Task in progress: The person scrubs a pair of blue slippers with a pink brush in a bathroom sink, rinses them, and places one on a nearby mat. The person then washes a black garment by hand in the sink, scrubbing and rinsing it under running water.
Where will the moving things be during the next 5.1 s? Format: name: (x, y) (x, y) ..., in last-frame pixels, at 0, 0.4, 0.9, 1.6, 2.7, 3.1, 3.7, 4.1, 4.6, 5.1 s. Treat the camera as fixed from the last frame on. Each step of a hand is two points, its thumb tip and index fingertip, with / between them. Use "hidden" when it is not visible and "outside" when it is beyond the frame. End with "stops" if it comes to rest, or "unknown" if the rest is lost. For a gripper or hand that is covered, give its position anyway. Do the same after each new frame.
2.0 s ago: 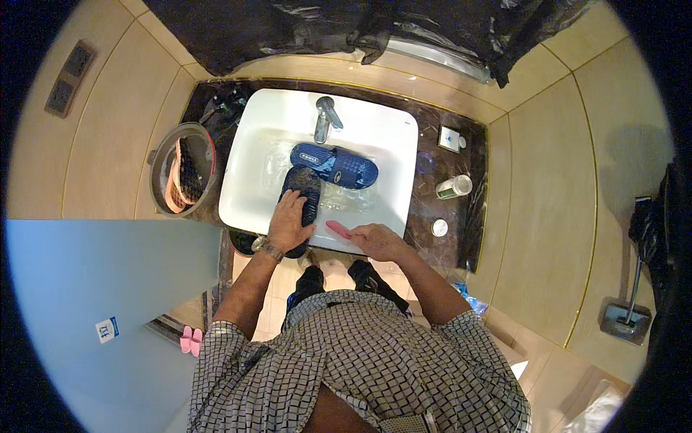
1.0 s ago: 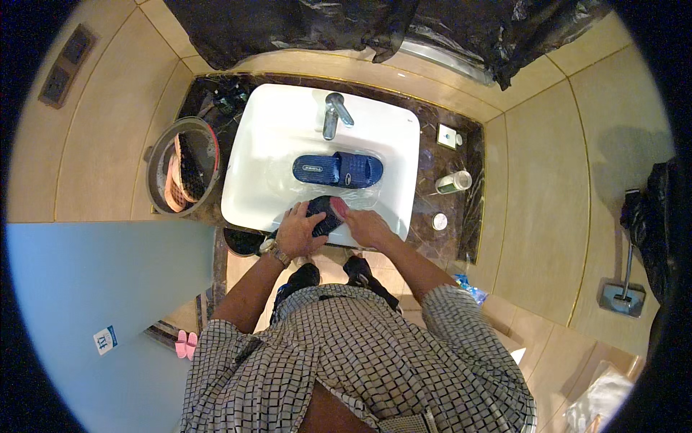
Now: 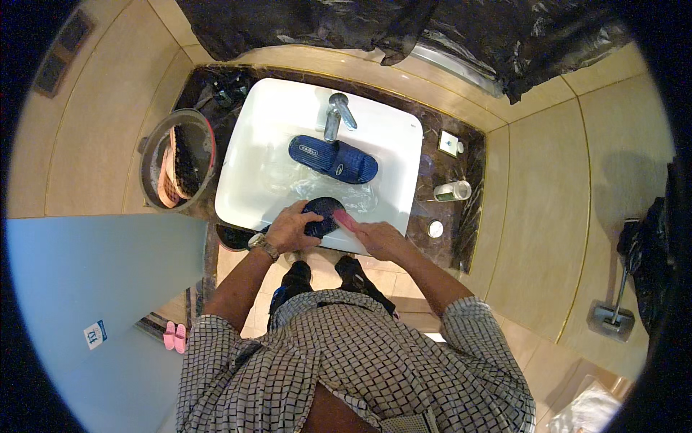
blue slipper: (314, 219) (314, 219) (315, 218) (317, 218) (312, 217) (313, 218) (317, 208) (295, 215) (299, 218) (302, 219)
pink scrub brush: (347, 222) (332, 215) (344, 221) (342, 204) (326, 198) (321, 195) (352, 196) (344, 201) (312, 237) (312, 233)
left hand: (315, 242)/(318, 217) (314, 243)/(317, 220) (316, 243)/(322, 222) (319, 242)/(323, 219) (318, 240)/(320, 209) (318, 239)/(315, 202) (320, 230)/(309, 200) (278, 197)/(304, 200) (274, 208)/(302, 203) (279, 211)/(305, 204)
right hand: (362, 236)/(342, 212) (343, 226)/(342, 224) (355, 234)/(346, 226) (345, 211)/(344, 210) (328, 209)/(332, 209) (329, 208)/(320, 185) (354, 206)/(355, 204) (350, 217)/(349, 206) (325, 250)/(324, 244) (323, 246)/(326, 242)

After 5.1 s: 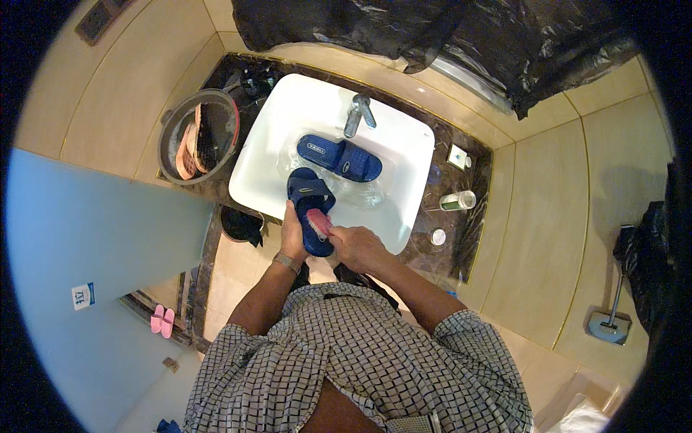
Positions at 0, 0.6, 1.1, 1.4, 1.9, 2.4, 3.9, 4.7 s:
blue slipper: (311, 211) (309, 211) (310, 211) (309, 210) (310, 210) (304, 207) (285, 209) (288, 227)
pink scrub brush: (321, 224) (313, 206) (318, 204) (310, 200) (314, 216) (320, 216) (327, 199) (310, 187)
left hand: (290, 200)/(316, 198) (289, 204)/(309, 198) (287, 202)/(312, 195) (287, 200)/(310, 195) (287, 204)/(309, 199) (281, 200)/(302, 192) (261, 194)/(294, 200) (298, 230)/(274, 197)
right hand: (330, 238)/(333, 235) (318, 218)/(321, 216) (327, 217)/(329, 212) (311, 207)/(316, 208) (327, 231)/(327, 227) (331, 234)/(326, 221) (341, 216)/(334, 206) (311, 206)/(316, 195)

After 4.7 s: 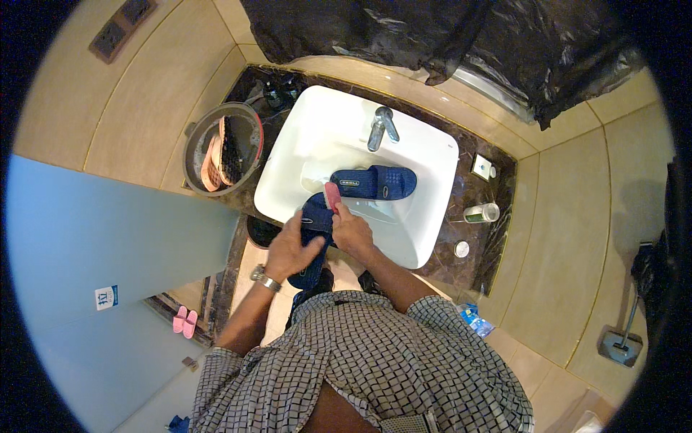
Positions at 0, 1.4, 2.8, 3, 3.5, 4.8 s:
blue slipper: (311, 238) (308, 224) (305, 216) stops
pink scrub brush: (333, 198) (337, 198) (347, 226) (346, 225) (345, 230) (344, 235)
left hand: (321, 241)/(298, 208) (315, 243)/(310, 204) (313, 226)/(307, 197) (312, 220)/(303, 193) (305, 214)/(300, 211) (309, 214)/(308, 214)
right hand: (334, 217)/(339, 205) (343, 213)/(343, 205) (362, 233)/(358, 228) (361, 235)/(359, 232) (360, 238)/(358, 233) (356, 245)/(354, 239)

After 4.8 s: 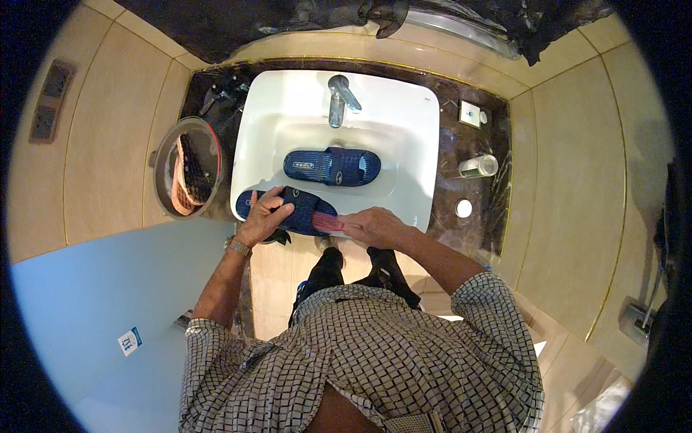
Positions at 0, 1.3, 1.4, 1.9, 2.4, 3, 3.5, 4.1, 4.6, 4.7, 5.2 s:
blue slipper: (287, 211) (282, 211) (282, 213) (282, 212) (282, 210) (282, 210) (296, 205) (291, 146) (317, 148) (341, 154) (341, 154)
blue slipper: (332, 167) (332, 167) (332, 167) (332, 167) (332, 167) (332, 167) (332, 167) (332, 167) (332, 167) (332, 167) (343, 209)
pink scrub brush: (330, 223) (322, 222) (338, 225) (341, 225) (337, 225) (320, 215) (364, 208) (393, 209) (399, 185) (399, 189) (379, 214)
left hand: (289, 209)/(290, 208) (290, 211)/(289, 210) (290, 211)/(290, 209) (291, 211)/(291, 210) (292, 210)/(290, 208) (292, 209)/(291, 210) (295, 192)/(288, 200) (307, 156)/(299, 153) (324, 155)/(309, 154) (333, 163)/(320, 162) (344, 201)/(336, 190)
right hand: (344, 231)/(342, 224) (334, 232)/(332, 223) (355, 234)/(353, 226) (359, 232)/(353, 222) (351, 233)/(350, 225) (321, 224)/(319, 214) (382, 221)/(379, 213) (405, 229)/(404, 219) (408, 202)/(411, 190) (407, 204)/(411, 194) (390, 221)/(389, 217)

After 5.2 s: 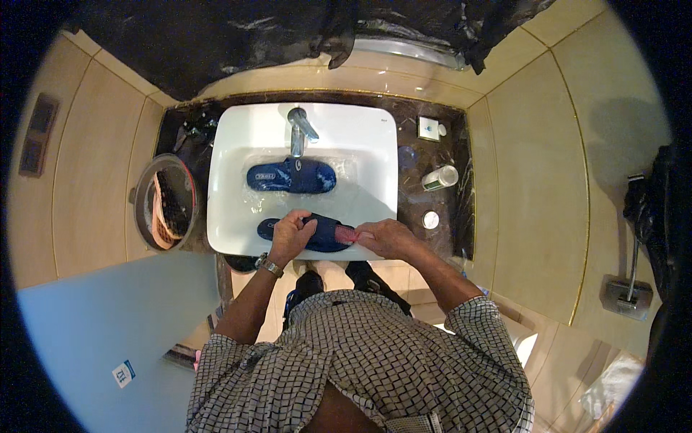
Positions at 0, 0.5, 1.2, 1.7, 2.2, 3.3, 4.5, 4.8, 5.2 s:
blue slipper: (306, 233) (308, 234) (303, 233) (299, 231) (282, 247) (283, 237) (296, 236) (300, 235) (309, 239)
pink scrub brush: (347, 235) (346, 236) (338, 237) (335, 233) (339, 214) (296, 234) (297, 229) (350, 196) (300, 215)
left hand: (315, 226)/(306, 216) (311, 231)/(307, 209) (306, 228)/(303, 210) (301, 226)/(299, 207) (285, 242)/(267, 230) (277, 233)/(254, 217) (287, 224)/(270, 212) (289, 225)/(275, 213) (301, 235)/(278, 211)
right hand: (358, 241)/(358, 237) (353, 240)/(349, 235) (346, 244)/(344, 239) (343, 238)/(341, 235) (356, 222)/(353, 216) (307, 240)/(310, 237) (306, 236)/(302, 233) (357, 208)/(357, 203) (316, 226)/(316, 223)

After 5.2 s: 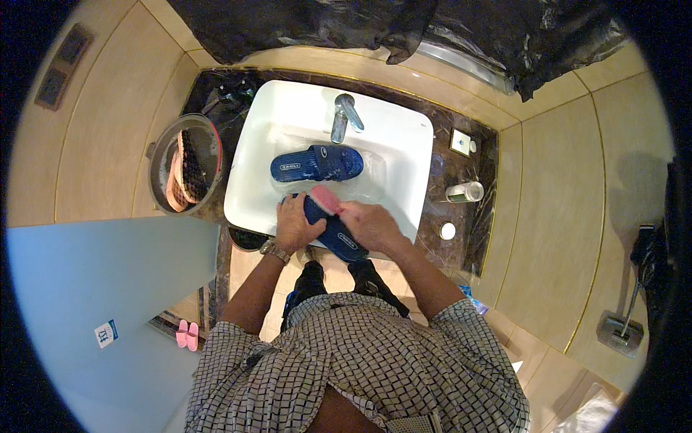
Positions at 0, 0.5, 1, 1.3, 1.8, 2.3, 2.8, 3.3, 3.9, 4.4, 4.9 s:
blue slipper: (328, 227) (335, 226) (334, 227) (328, 227) (319, 227) (336, 215) (271, 234) (260, 221) (215, 199) (191, 249) (187, 274)
pink scrub brush: (328, 201) (333, 220) (327, 221) (319, 204) (353, 203) (351, 200) (348, 198) (340, 207) stops
left hand: (321, 222)/(301, 193) (330, 226)/(304, 187) (329, 229)/(305, 187) (328, 227)/(310, 188) (311, 226)/(299, 198) (301, 221)/(288, 204) (283, 236)/(279, 221) (233, 211)/(226, 200) (215, 223)/(185, 199) (164, 280)/(177, 233) (173, 313)/(173, 264)
right hand: (342, 215)/(341, 213) (347, 224)/(349, 229) (344, 224)/(344, 230) (325, 210)/(324, 209) (366, 208)/(363, 207) (378, 209)/(372, 196) (363, 210)/(359, 198) (277, 204)/(265, 204) (230, 225)/(228, 191) (244, 280)/(208, 243) (255, 294)/(213, 242)

